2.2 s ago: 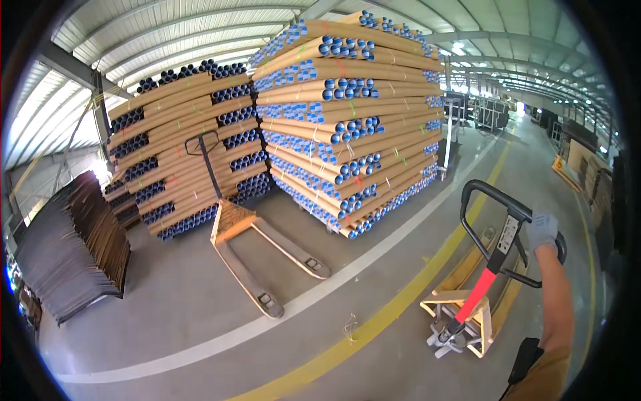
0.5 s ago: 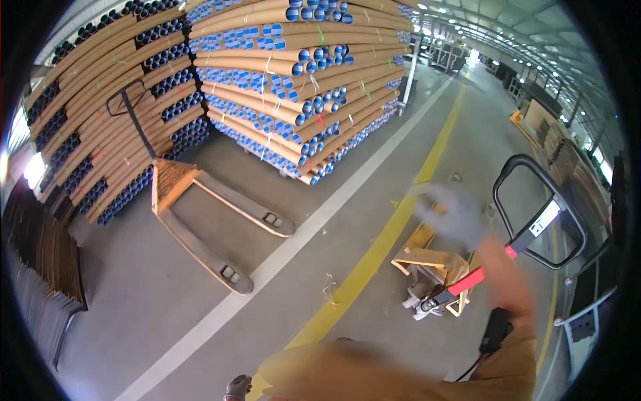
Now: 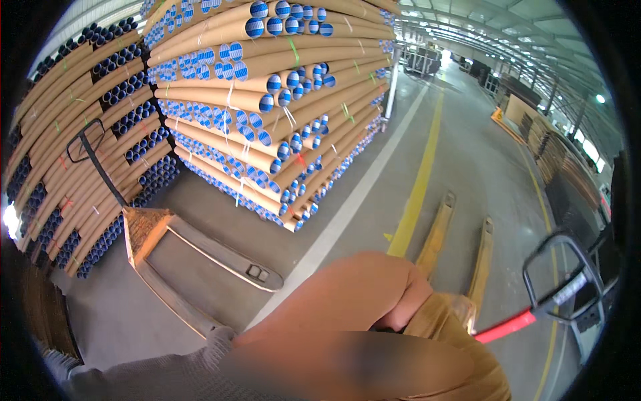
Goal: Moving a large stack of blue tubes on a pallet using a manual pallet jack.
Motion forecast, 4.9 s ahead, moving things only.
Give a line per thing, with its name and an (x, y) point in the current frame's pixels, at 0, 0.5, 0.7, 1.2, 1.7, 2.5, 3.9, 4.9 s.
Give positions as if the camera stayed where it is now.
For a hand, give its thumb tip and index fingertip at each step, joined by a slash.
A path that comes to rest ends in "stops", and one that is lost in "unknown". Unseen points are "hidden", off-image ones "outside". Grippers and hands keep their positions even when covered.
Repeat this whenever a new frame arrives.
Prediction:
left hand: (237, 395)/(236, 393) outside outside outside outside/(178, 399) (160, 300)/(159, 299) outside (256, 372)/(253, 368)

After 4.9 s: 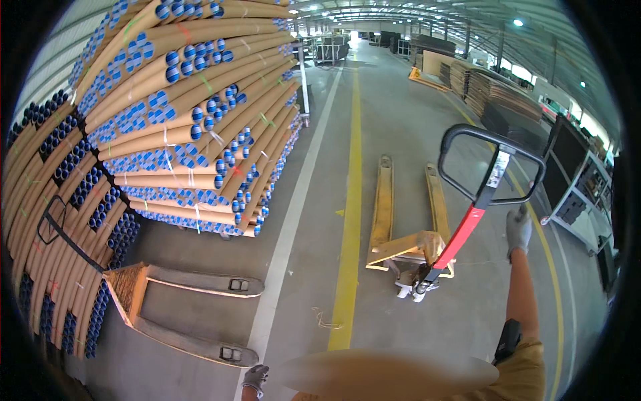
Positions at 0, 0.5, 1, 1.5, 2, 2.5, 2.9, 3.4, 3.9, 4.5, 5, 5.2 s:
yellow pallet jack with red and black handle: (429, 249) (441, 251) (440, 248) (428, 232) (435, 217) (457, 212) (484, 220) (510, 220) (522, 213) (534, 201) (530, 187) (525, 178)
left hand: (267, 367)/(264, 366) (330, 301)/(323, 285) (414, 172)/(412, 137) (417, 140)/(422, 129) (459, 129)/(454, 128) (492, 135)/(487, 134) (501, 134)/(498, 134) (518, 145)/(515, 142) (533, 159)/(534, 152) (547, 151)/(546, 145) (547, 142)/(546, 137) (540, 136)/(539, 129)
right hand: (509, 216)/(521, 206) (521, 167)/(525, 153) (530, 215)/(536, 206) (519, 214)/(525, 204) (516, 213)/(526, 201) (540, 212)/(547, 203) (552, 205)/(559, 196) (569, 207)/(574, 200) (582, 211)/(584, 206) (582, 184)/(584, 177) (566, 155)/(566, 147) (555, 140)/(554, 134)

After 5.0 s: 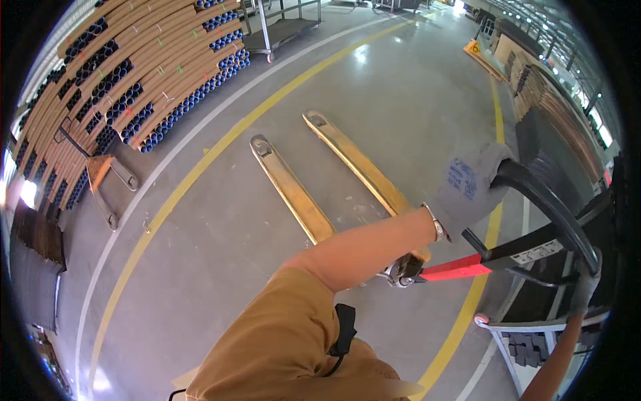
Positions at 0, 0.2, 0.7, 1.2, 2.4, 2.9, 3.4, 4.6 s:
yellow pallet jack with red and black handle: (413, 259) (434, 233) (486, 157) (461, 137) (478, 110) (449, 135) (415, 157) (423, 151)
left hand: (504, 184)/(506, 162) (499, 152)/(501, 128) (429, 66)/(424, 58) (471, 97)/(460, 85) (462, 96)/(456, 94) (462, 80)/(449, 77) (476, 69)/(467, 66) (492, 79)/(484, 75)
right hand: (585, 261)/(595, 247) (584, 212)/(589, 199) (540, 112)/(540, 99) (515, 81)/(514, 70) (452, 42)/(450, 37) (447, 37)/(442, 32) (451, 26)/(448, 22) (471, 33)/(469, 28)

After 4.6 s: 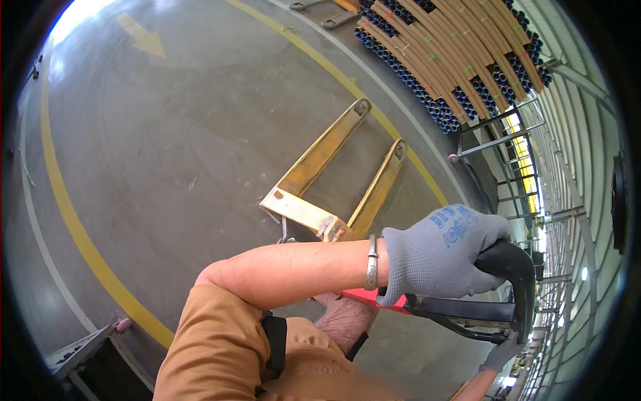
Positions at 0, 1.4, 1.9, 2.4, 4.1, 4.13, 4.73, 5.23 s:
yellow pallet jack with red and black handle: (330, 229) (366, 210) (434, 190) (432, 170) (441, 90) (440, 88) (428, 61) (429, 56)
left hand: (492, 279)/(493, 257) (457, 171)/(453, 153) (439, 77)/(433, 73) (451, 74)/(445, 71) (438, 41)/(433, 37) (436, 38)/(431, 35) (420, 17)/(418, 15) (417, 12)/(415, 11)
right hand: (517, 330)/(521, 328) (502, 301)/(512, 295) (511, 217)/(516, 217) (510, 182)/(513, 183) (471, 78)/(474, 77) (470, 75)/(473, 75) (466, 63)/(468, 64) (460, 52)/(464, 53)

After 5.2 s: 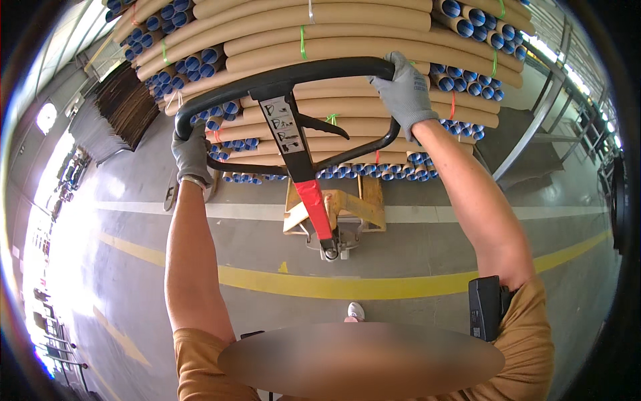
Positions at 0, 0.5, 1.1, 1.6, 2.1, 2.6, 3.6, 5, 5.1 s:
yellow pallet jack with red and black handle: (325, 206) (304, 200) (323, 201) (326, 194) (326, 202) (318, 208) (319, 216) (328, 209) (330, 206)
left hand: (202, 120)/(198, 124) (216, 187)/(211, 187) (279, 301)/(277, 293) (288, 350)/(285, 347) (288, 357)/(287, 350) (280, 355)/(282, 345) (288, 360)/(291, 350) (294, 368)/(297, 361) (297, 369)/(301, 364)
right hand: (371, 77)/(383, 66) (398, 193)/(414, 175) (379, 344)/(394, 330) (355, 356)/(360, 352) (355, 359)/(361, 356) (355, 358)/(360, 351) (353, 365)/(360, 355) (348, 374)/(353, 366) (345, 376)/(348, 369)

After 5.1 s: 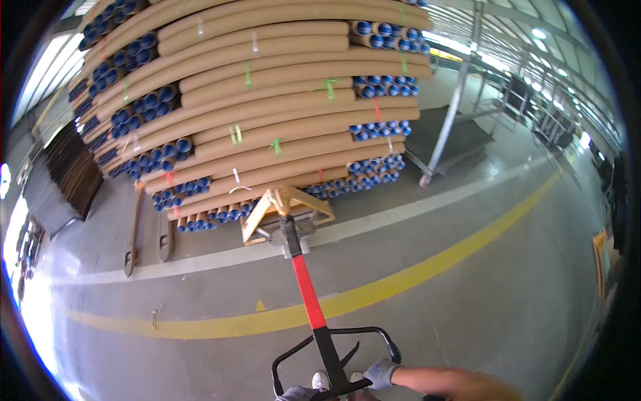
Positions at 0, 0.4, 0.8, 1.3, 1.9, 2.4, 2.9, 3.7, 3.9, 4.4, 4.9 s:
left hand: (318, 400)/(319, 395) (285, 388)/(285, 371) (295, 399)/(294, 389) (294, 400)/(292, 394) (289, 400)/(286, 393) (271, 400)/(273, 389) (285, 400)/(284, 388) (273, 396)/(272, 384) outside outside/(284, 399) (288, 391)/(283, 387)
right hand: (370, 387)/(370, 381) (344, 369)/(343, 354) (347, 387)/(348, 378) (352, 384)/(352, 378) (346, 386)/(346, 378) (343, 386)/(346, 372) (351, 387)/(355, 374) (337, 386)/(338, 374) (339, 399)/(341, 390) (347, 395)/(351, 386) (343, 383)/(345, 375)

